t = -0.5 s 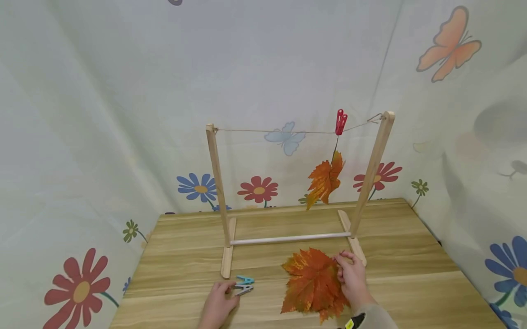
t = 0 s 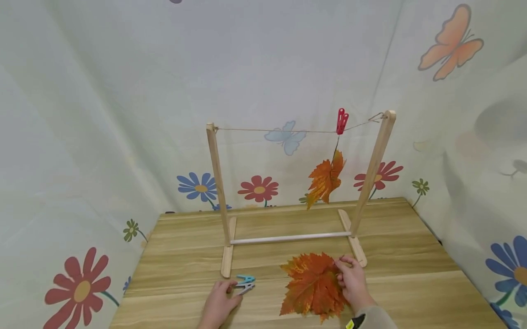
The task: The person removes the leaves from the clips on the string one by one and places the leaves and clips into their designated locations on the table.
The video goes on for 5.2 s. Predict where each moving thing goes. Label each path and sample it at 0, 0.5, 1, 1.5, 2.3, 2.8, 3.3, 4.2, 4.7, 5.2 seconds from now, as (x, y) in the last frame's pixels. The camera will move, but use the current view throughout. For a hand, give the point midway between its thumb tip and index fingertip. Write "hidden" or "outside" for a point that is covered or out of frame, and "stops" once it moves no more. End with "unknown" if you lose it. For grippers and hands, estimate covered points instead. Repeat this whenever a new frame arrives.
left hand: (236, 286) (236, 286) (235, 276) (239, 256) (248, 232) (250, 218) (254, 207) (262, 190) (268, 176) (273, 164)
right hand: (330, 256) (334, 258) (337, 259) (344, 252) (350, 229) (350, 218) (351, 212) (349, 190) (348, 176) (346, 167)

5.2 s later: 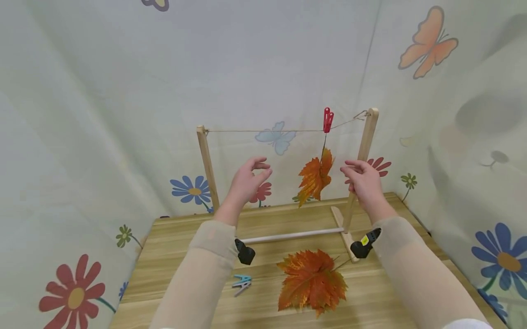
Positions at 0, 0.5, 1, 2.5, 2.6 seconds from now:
left hand: (264, 164) (271, 154) (286, 147) (319, 111) (318, 110)
right hand: (335, 164) (332, 157) (325, 153) (318, 145) (318, 145)

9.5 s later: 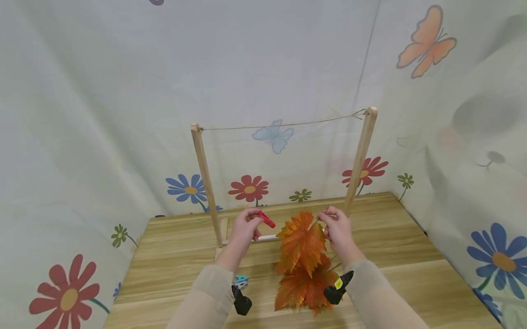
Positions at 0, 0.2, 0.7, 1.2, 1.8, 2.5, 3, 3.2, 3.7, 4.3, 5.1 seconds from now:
red clothespin: (267, 220) (263, 228) (257, 242) (251, 254) (245, 270) (242, 291) (241, 298) stops
orange maple leaf: (303, 241) (303, 246) (302, 253) (302, 261) (303, 267) (304, 271) (303, 273) stops
left hand: (258, 213) (254, 220) (248, 234) (243, 247) (236, 263) (233, 284) (231, 294) (232, 299) stops
right hand: (315, 212) (316, 215) (316, 223) (317, 230) (319, 236) (319, 242) (318, 245) (317, 246) (318, 248) (318, 250) (322, 253)

